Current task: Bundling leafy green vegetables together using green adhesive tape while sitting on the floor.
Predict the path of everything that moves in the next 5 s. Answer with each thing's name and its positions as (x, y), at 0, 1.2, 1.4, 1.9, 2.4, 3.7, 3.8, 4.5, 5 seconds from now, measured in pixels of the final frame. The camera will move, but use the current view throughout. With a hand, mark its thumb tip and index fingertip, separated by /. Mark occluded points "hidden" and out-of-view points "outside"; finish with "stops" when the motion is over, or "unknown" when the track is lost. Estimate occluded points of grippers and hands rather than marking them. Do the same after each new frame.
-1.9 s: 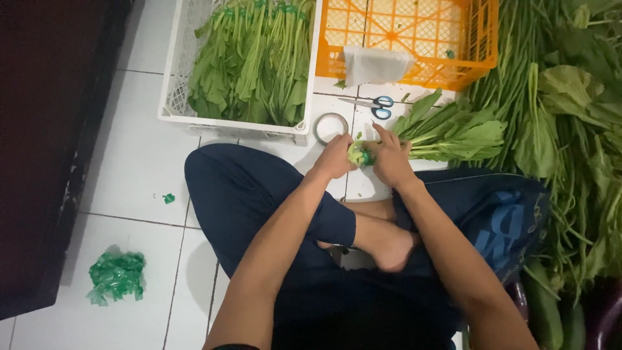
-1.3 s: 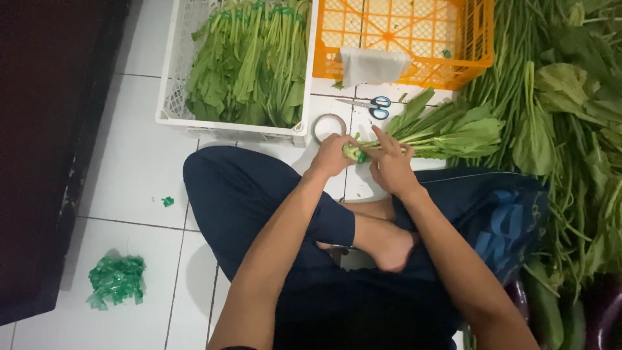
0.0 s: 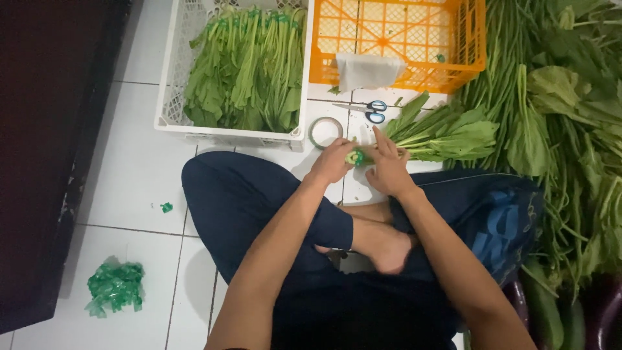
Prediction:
left hand: (354, 163)/(357, 142) (353, 154)/(352, 134) (355, 151)/(351, 134) (356, 156)/(351, 136) (356, 164)/(346, 134) (349, 164)/(357, 140) stops
right hand: (373, 171)/(363, 146) (366, 158)/(366, 137) (361, 158)/(364, 139) (364, 158)/(371, 132) (364, 164)/(368, 134) (361, 164)/(360, 146) (361, 165)/(361, 145) (362, 163)/(360, 146) (364, 160)/(366, 147)

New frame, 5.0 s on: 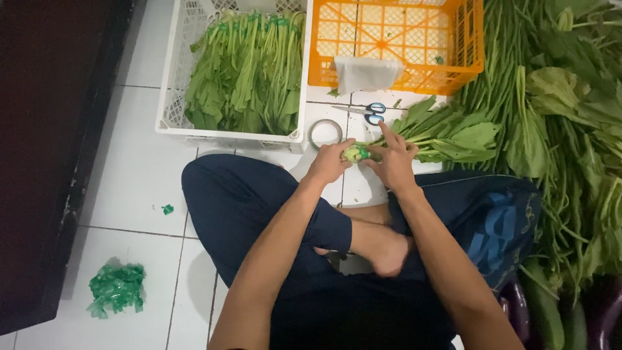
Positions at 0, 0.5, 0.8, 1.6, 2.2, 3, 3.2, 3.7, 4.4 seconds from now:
leafy green bundle with green tape: (426, 141) (426, 142) (425, 141) (425, 141) (425, 141) (427, 141) (431, 145) (428, 124) (373, 103)
left hand: (350, 164)/(353, 140) (350, 167)/(354, 141) (349, 166)/(355, 140) (350, 165)/(355, 139) (355, 163)/(353, 139) (354, 165)/(354, 142) (358, 165)/(358, 144) (374, 154)/(361, 119) (397, 164)/(355, 94)
right hand: (364, 160)/(365, 148) (364, 165)/(362, 152) (365, 165)/(359, 148) (365, 165)/(361, 147) (361, 167)/(361, 139) (360, 170)/(360, 144) (378, 170)/(370, 137) (400, 120)/(412, 115) (354, 60)/(362, 77)

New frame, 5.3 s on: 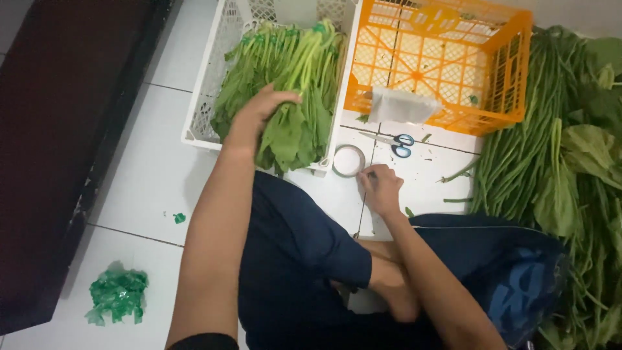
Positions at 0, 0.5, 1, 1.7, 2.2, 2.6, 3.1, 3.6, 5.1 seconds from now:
leafy green bundle with green tape: (302, 94) (319, 101) (325, 99) (325, 99) (324, 99) (325, 98) (321, 96) (321, 90) (323, 97)
left hand: (306, 98)/(281, 84) (320, 107)/(308, 91) (336, 114)/(311, 83) (326, 121)/(313, 96) (313, 89)/(307, 92) (334, 102)/(312, 80) (325, 102)/(309, 81) (316, 87)/(304, 76) (326, 100)/(308, 80)

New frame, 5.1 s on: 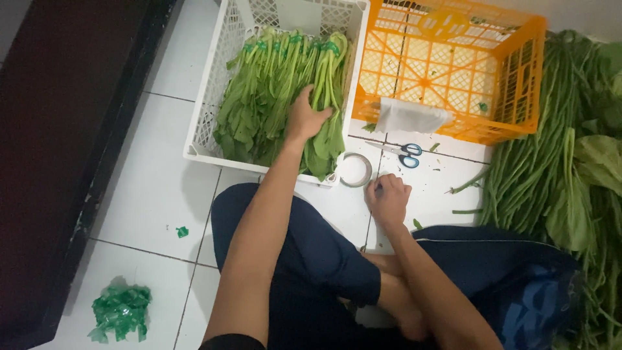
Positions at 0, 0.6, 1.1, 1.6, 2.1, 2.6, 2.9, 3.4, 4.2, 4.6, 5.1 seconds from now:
leafy green bundle with green tape: (326, 105) (315, 94) (313, 72) (302, 68) (321, 74) (288, 59) (291, 62) (328, 95) (324, 99) (320, 95) (326, 95)
left hand: (330, 108)/(311, 87) (307, 87)/(299, 72) (293, 87)/(288, 43) (287, 79)/(278, 32) (301, 89)/(301, 47) (272, 75)/(266, 17) (268, 73)/(258, 19) (321, 92)/(319, 63) (329, 105)/(327, 76) (326, 87)/(315, 74) (337, 90)/(325, 85)
right hand: (374, 182)/(375, 188) (373, 181)/(376, 188) (373, 183)/(376, 184) (374, 182)/(377, 183) (373, 184)/(375, 184) (375, 180)/(376, 185) (376, 180)/(377, 186) (372, 181)/(374, 187) (323, 122)/(333, 102) (300, 143)/(305, 118) (330, 126)/(331, 115)

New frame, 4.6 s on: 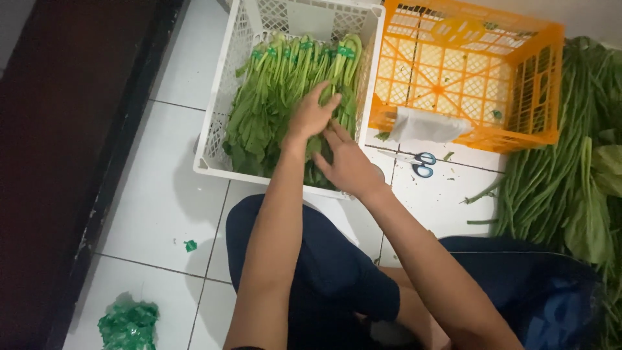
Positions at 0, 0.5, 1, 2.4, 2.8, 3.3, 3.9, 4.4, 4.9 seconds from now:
leafy green bundle with green tape: (336, 107) (343, 107) (339, 108) (344, 114) (346, 117) (349, 120) (350, 125) (357, 123) (357, 123)
left hand: (341, 98)/(328, 83) (353, 101)/(338, 95) (338, 121)/(329, 93) (347, 122)/(335, 114) (352, 128)/(335, 108) (350, 124)/(341, 101) (343, 158)/(331, 131) (345, 162)/(329, 145) (392, 222)/(393, 208)
right hand: (317, 157)/(321, 131) (348, 139)/(348, 127) (343, 115)/(341, 100) (388, 183)/(386, 164) (408, 227)/(406, 212) (407, 222)/(402, 212) (404, 228)/(400, 220) (398, 237)/(395, 228) (449, 244)/(447, 229)

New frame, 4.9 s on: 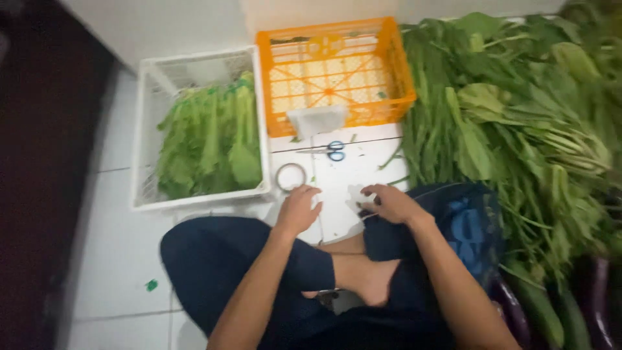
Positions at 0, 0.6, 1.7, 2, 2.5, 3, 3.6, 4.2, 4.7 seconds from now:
untaped leafy greens with pale stalks: (562, 124) (562, 124) (562, 124) (561, 114) (585, 84) (579, 46) (377, 151) (347, 165) (352, 147)
left hand: (322, 203)/(321, 192) (324, 221)/(323, 212) (322, 227)/(324, 214) (320, 229)/(323, 214) (319, 227)/(326, 214) (327, 216)/(328, 203) (371, 145)/(358, 119) (344, 148)/(332, 130) (321, 143)/(318, 127)
right hand: (367, 203)/(366, 192) (462, 138)/(464, 132) (588, 155)/(603, 156) (592, 155)/(614, 157) outside outside (373, 134)/(376, 101) (351, 156)/(349, 140) (365, 151)/(362, 132)

